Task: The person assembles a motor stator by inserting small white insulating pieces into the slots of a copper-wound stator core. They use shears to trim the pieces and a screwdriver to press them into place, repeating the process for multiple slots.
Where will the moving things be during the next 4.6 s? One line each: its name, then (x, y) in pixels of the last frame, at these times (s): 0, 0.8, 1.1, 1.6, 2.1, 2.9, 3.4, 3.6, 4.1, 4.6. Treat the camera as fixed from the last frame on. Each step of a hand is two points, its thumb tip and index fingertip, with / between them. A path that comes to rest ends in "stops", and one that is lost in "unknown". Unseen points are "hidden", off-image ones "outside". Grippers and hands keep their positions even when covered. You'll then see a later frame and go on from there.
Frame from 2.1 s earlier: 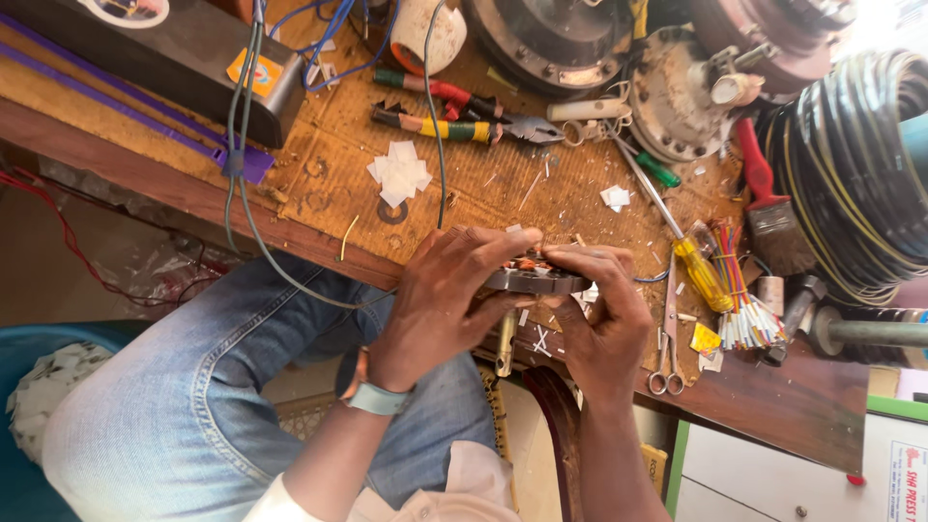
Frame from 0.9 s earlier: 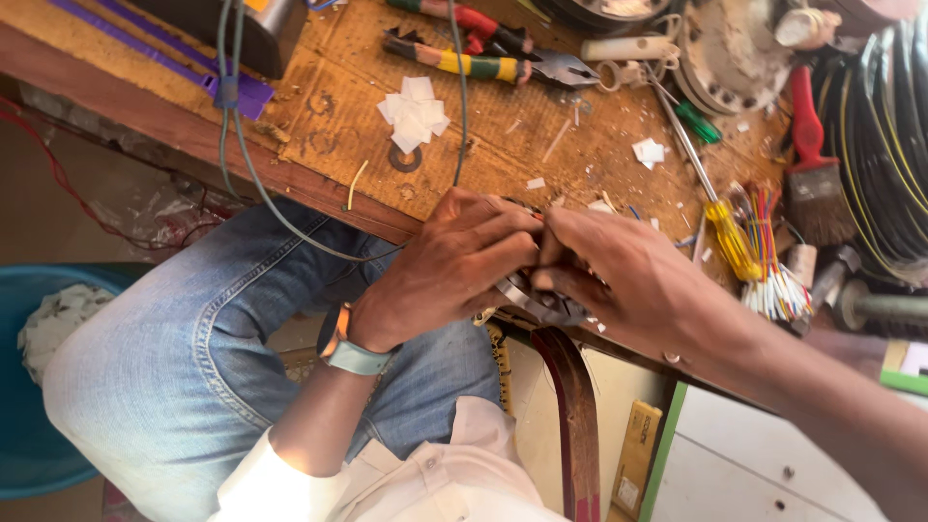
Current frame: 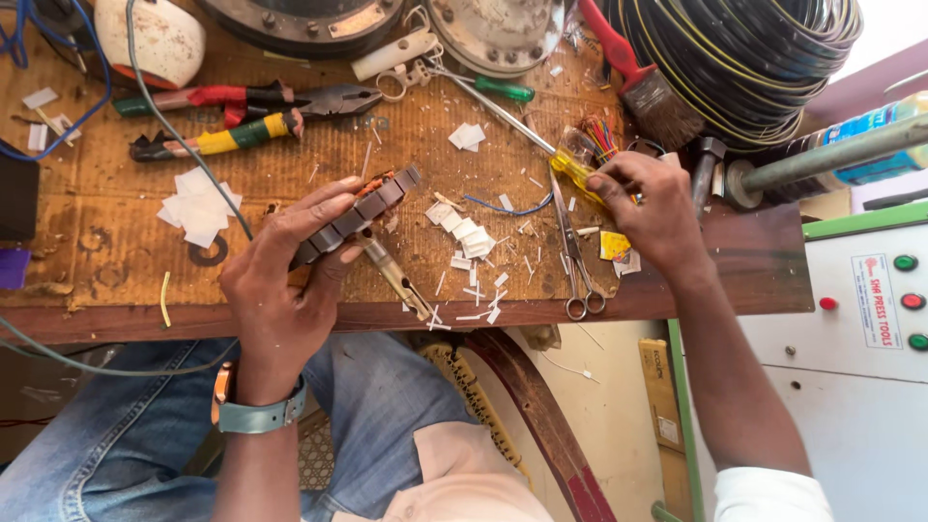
copper-wound stator core with shaft: (348, 220) (391, 232) (386, 233) (385, 234) (385, 232) (392, 237) (409, 230) (407, 230) (408, 225) (392, 231)
small green-handled screwdriver: (480, 84) (541, 124) (552, 271) (457, 280) (452, 273) (424, 301) (448, 295) (451, 290) (488, 250) (534, 201)
left hand: (366, 236)/(347, 199) (382, 263)/(391, 224) (400, 260)/(374, 241) (389, 267)/(374, 242) (392, 270)/(382, 234) (397, 277)/(388, 238) (394, 272)/(403, 218) (398, 274)/(404, 221) (401, 264)/(411, 210) (385, 279)/(380, 238)
right hand: (592, 173)/(600, 173) (571, 140)/(555, 110) (583, 251)/(519, 227) (465, 287)/(454, 257) (464, 277)/(435, 251) (422, 300)/(424, 269) (447, 298)/(451, 259) (453, 298)/(453, 260) (490, 295)/(461, 257) (525, 195)/(538, 158)

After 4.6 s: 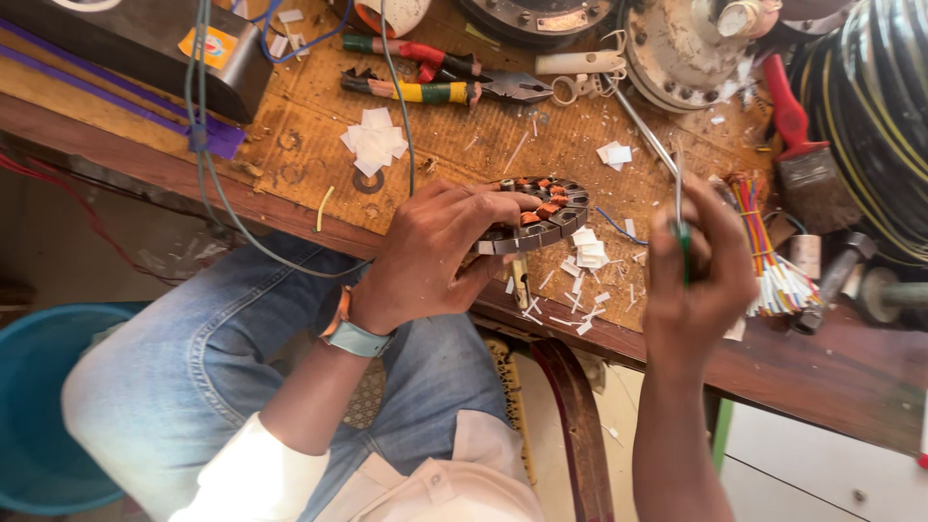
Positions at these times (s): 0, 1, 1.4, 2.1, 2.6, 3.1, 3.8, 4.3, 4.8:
copper-wound stator core with shaft: (522, 216) (524, 228) (533, 228) (530, 227) (538, 235) (529, 231) (507, 221) (502, 217) (533, 216)
small green-handled screwdriver: (680, 229) (526, 124) (533, 131) (541, 117) (561, 127) (598, 118) (710, 194) (717, 207) (717, 207)
left hand: (496, 258)/(513, 218) (524, 248)/(511, 200) (509, 261)/(523, 225) (510, 272)/(527, 205) (540, 295)/(553, 223) (514, 292)/(539, 228) (470, 258)/(493, 182) (471, 268)/(457, 181) (509, 241)/(545, 160)
right hand: (658, 224)/(682, 194) (526, 133)/(516, 99) (535, 139)/(527, 110) (543, 128)/(535, 97) (562, 133)/(557, 109) (600, 140)/(595, 113) (709, 233)/(718, 207) (594, 251)/(599, 227) (603, 229)/(613, 219)

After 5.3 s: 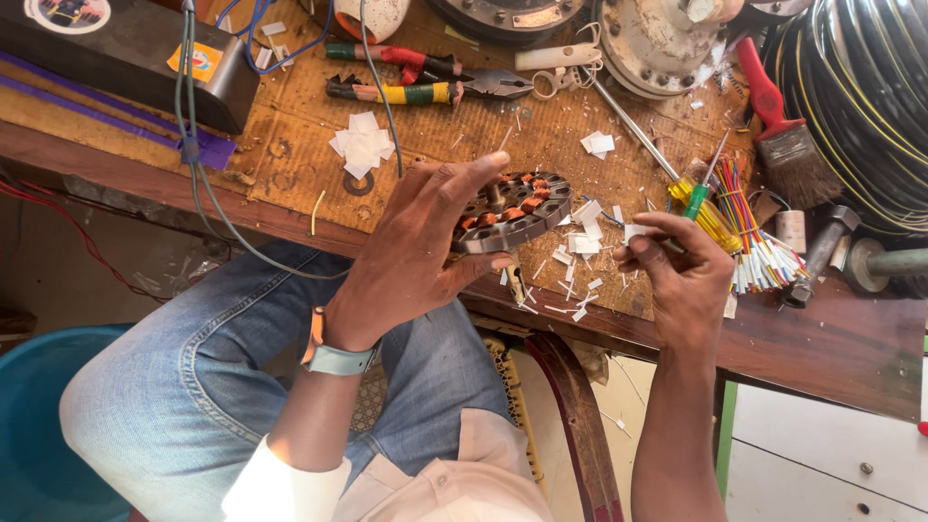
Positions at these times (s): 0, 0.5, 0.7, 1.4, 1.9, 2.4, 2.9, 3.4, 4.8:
steel shears: (669, 255) (669, 255) (669, 255) (668, 279) (682, 324) (573, 416) (568, 403) (567, 409) (714, 405)
small white insulating piece: (635, 233) (642, 252) (602, 313) (586, 367) (575, 367) (568, 366) (560, 361) (550, 360) hidden
left hand: (512, 270)/(497, 152) (506, 290)/(476, 207) (547, 366)/(548, 313) (586, 372)/(585, 344) (570, 364)/(578, 339) (564, 358)/(565, 355) (557, 348)/(556, 350) (548, 345)/(546, 349) (578, 394)/(605, 378)
right hand: (636, 235)/(641, 214) (647, 255)/(654, 252) (620, 314)/(628, 317) (687, 362)/(701, 340) (671, 389)/(712, 341) outside/(528, 452) (550, 501)/(529, 455) (561, 516)/(547, 481) (594, 378)/(616, 373)

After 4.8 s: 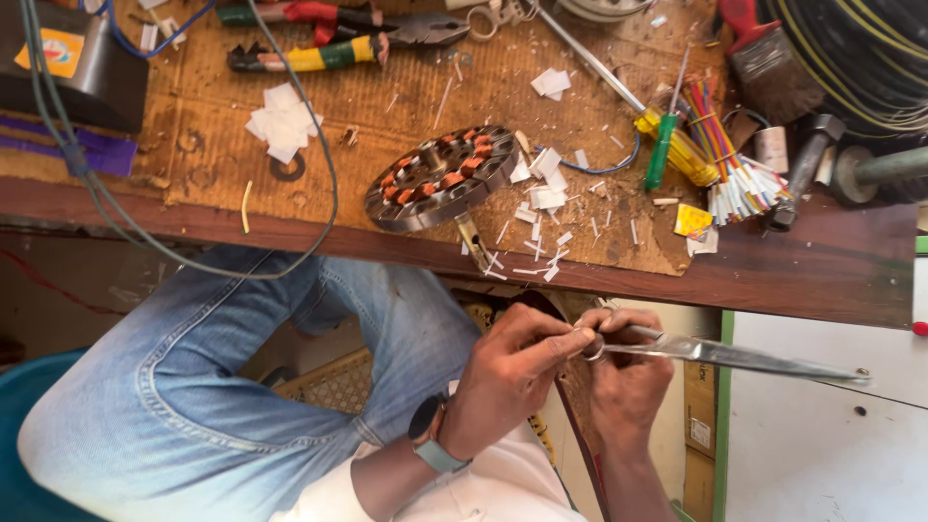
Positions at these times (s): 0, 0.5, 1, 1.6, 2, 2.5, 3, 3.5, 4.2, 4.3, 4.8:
steel shears: (696, 349) (546, 364) (553, 375) (557, 373) (559, 370) (693, 330) (583, 345) (559, 366) (563, 369) (565, 369) (648, 355)
small white insulating piece: hidden (528, 313) (529, 326) (534, 325) (532, 323) (531, 298) (525, 297) (531, 315) (539, 314) (540, 316) (533, 293)
left hand: (561, 353)/(585, 334) (520, 306)/(522, 302) (526, 315)/(525, 315) (528, 313)/(529, 314) (525, 308)/(526, 311) (517, 302)/(522, 293) (508, 299)/(519, 288) (522, 311)/(525, 309) (532, 310)/(535, 314) (533, 312)/(536, 317) (533, 299)/(531, 292)
right hand: (578, 333)/(601, 325) (542, 456)/(517, 390) (564, 477)/(538, 406) (571, 475)/(538, 407) (584, 475)/(576, 448) (639, 421)/(608, 332) (547, 419)/(543, 359) (562, 451)/(552, 404) (578, 464)/(549, 414) (577, 465)/(552, 418) (628, 405)/(619, 362)

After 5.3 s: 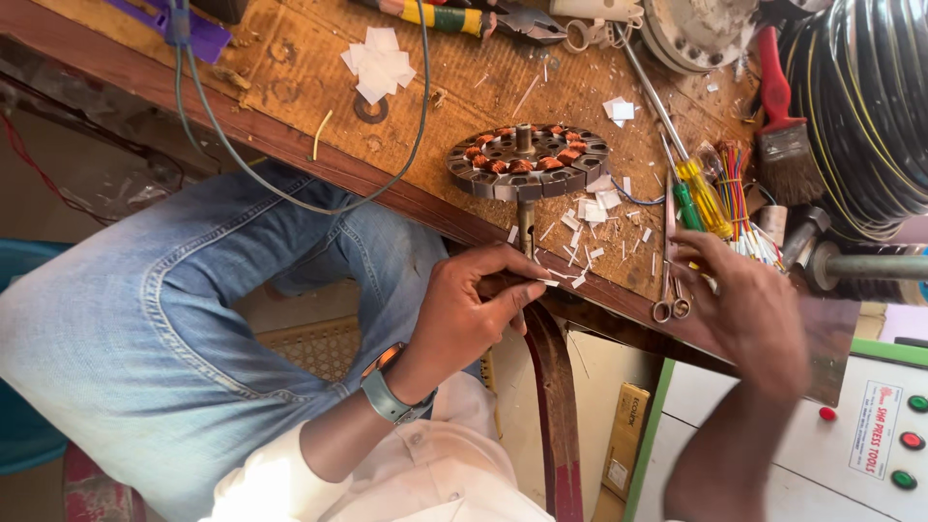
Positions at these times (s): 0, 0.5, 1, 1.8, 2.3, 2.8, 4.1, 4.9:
small white insulating piece: (548, 283) (542, 283) (538, 292) (551, 299) (547, 310) (533, 298) (548, 299) (547, 323)
left hand: (539, 288)/(540, 282) (538, 283)/(543, 275) (527, 292)/(527, 287) (536, 304)/(538, 284) (538, 310)/(540, 298) (520, 299)/(519, 289) (529, 318)/(543, 285) (539, 313)/(554, 292)
right hand: (672, 278)/(670, 246) (549, 288)/(561, 277) (539, 296)/(553, 283) (554, 299)/(566, 281) (546, 297)/(559, 310) (535, 303)/(541, 292) (554, 301)/(550, 294) (560, 321)/(550, 318)

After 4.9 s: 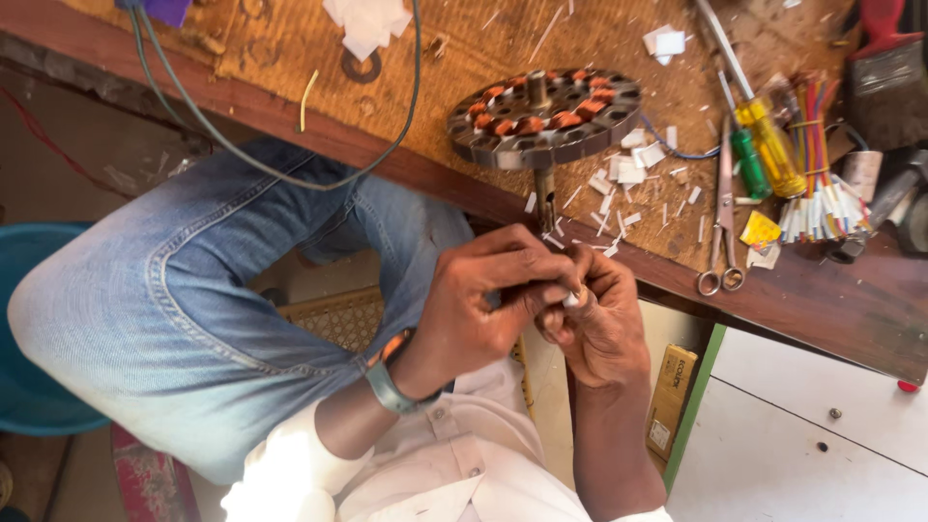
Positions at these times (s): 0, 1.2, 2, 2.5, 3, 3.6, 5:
copper-wound stator core with shaft: (544, 119) (542, 74) (547, 71) (553, 75) (563, 83) (587, 80) (561, 156)
small white insulating piece: (571, 299) hidden (609, 91) (596, 78) (587, 88) hidden (566, 173)
left hand: (561, 289)/(576, 268) (548, 87)/(549, 35) (563, 74)/(565, 24) (574, 77)/(570, 31) (584, 90)/(582, 59) (567, 83)/(609, 47) (558, 191)/(553, 112)
right hand: (587, 295)/(577, 291) (567, 114)/(579, 115) (617, 90)/(627, 89) (618, 78)/(623, 70) (623, 93)/(624, 83) (639, 105)/(624, 83) (561, 185)/(593, 124)

